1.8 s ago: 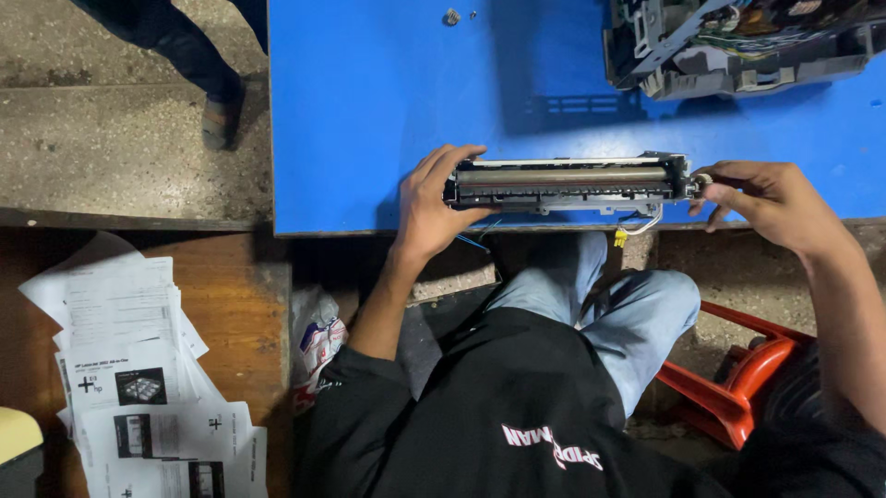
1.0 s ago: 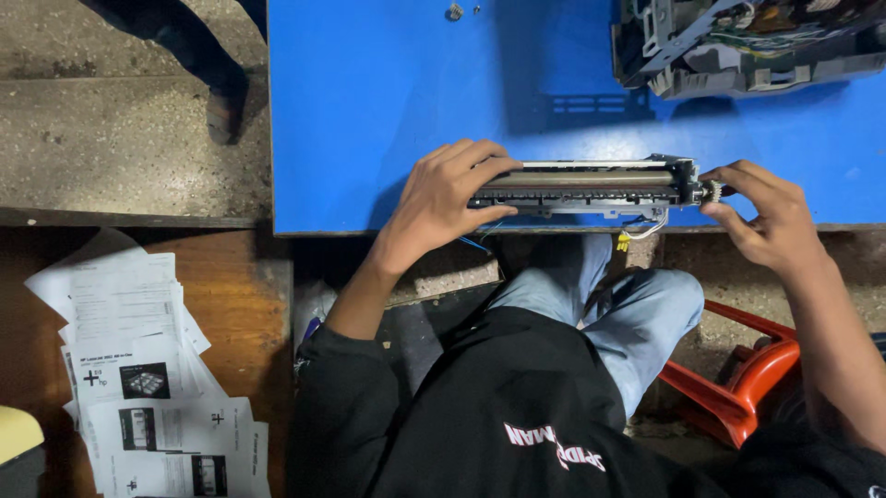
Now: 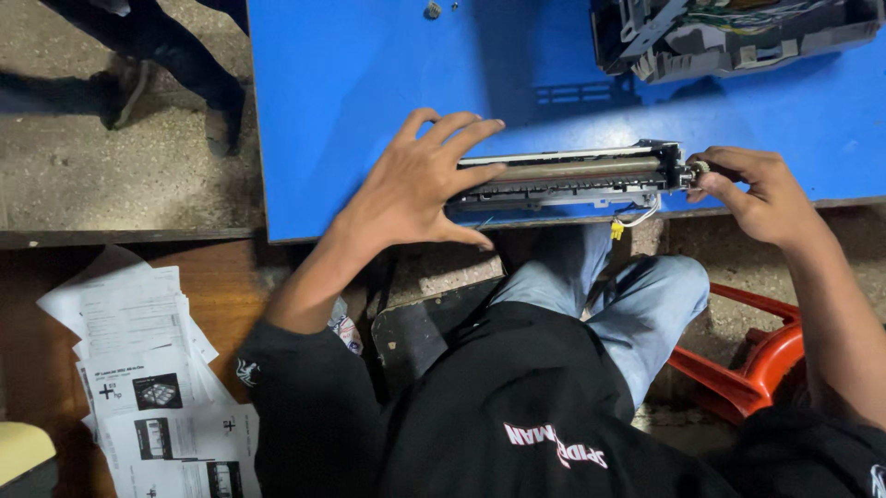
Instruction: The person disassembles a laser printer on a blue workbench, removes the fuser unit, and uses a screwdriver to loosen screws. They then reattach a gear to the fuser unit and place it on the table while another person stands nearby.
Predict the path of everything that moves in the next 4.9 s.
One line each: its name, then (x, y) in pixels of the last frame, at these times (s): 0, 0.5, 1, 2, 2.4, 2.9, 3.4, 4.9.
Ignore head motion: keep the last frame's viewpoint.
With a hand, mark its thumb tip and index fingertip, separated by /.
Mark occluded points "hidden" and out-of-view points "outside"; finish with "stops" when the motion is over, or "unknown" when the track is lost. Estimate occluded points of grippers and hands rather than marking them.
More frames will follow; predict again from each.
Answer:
left hand: (487, 252)/(495, 175) (567, 176)/(532, 136) (468, 163)/(459, 116) (487, 207)/(468, 132) (486, 213)/(466, 137) (489, 210)/(450, 122) (487, 210)/(447, 123) (486, 207)/(422, 112)
right hand: (703, 178)/(694, 177) (699, 180)/(689, 167) (700, 185)/(690, 173) (709, 159)/(705, 188) (693, 194)/(707, 174) (710, 164)/(706, 208) (698, 179)/(699, 159) (694, 216)/(713, 164)

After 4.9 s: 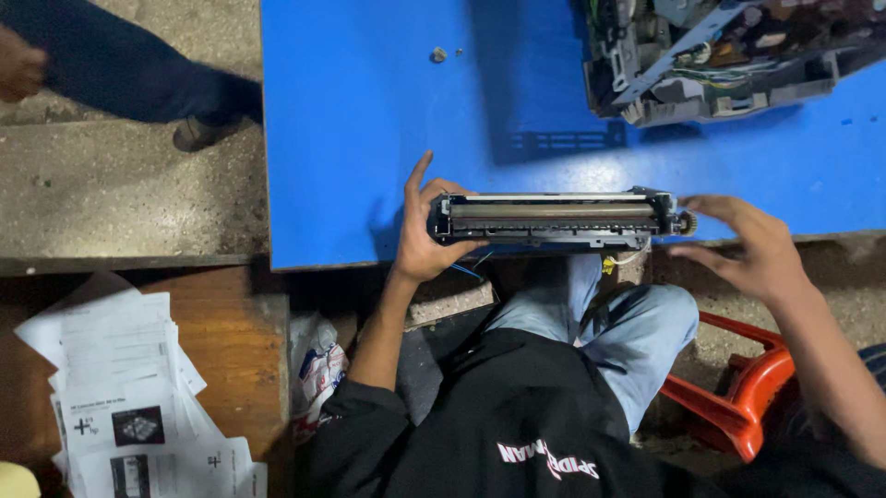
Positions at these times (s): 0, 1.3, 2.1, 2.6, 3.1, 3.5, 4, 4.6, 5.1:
printer fuser unit: (554, 220) (548, 216) (548, 210) (559, 194) (682, 183) (817, 288) hidden hidden hidden
small round gear: (685, 223) (677, 216) (683, 211) (703, 191) (784, 368) hidden hidden hidden hidden
left hand: (485, 243)/(425, 152) (479, 236)/(423, 143) (486, 237)/(429, 144) (505, 222)/(454, 137) (693, 204)/(715, 131) outside outside outside outside
right hand: (680, 252)/(695, 205) (701, 192)/(713, 163) (700, 190)/(716, 167) (726, 172)/(739, 148) (778, 368)/(785, 364) outside outside unknown

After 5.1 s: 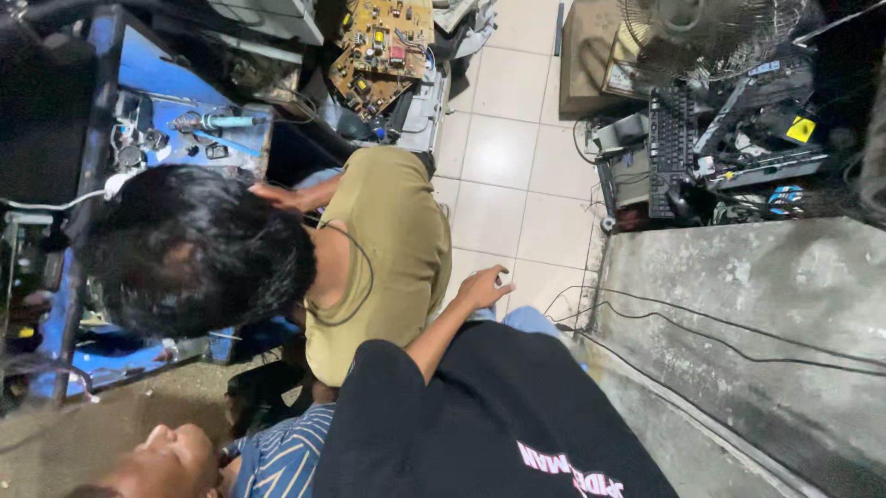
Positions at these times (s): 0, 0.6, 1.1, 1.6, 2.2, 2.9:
left hand: (527, 282)/(517, 263) (442, 235)/(443, 251) (451, 209)/(461, 219) (468, 198)/(479, 204) (469, 166)/(482, 172) (477, 197)/(483, 201)
right hand: (572, 307)/(575, 300) (463, 80)/(459, 75) (379, 80)/(376, 81) (335, 97)/(328, 102) (245, 225)/(221, 217) (302, 244)/(265, 223)

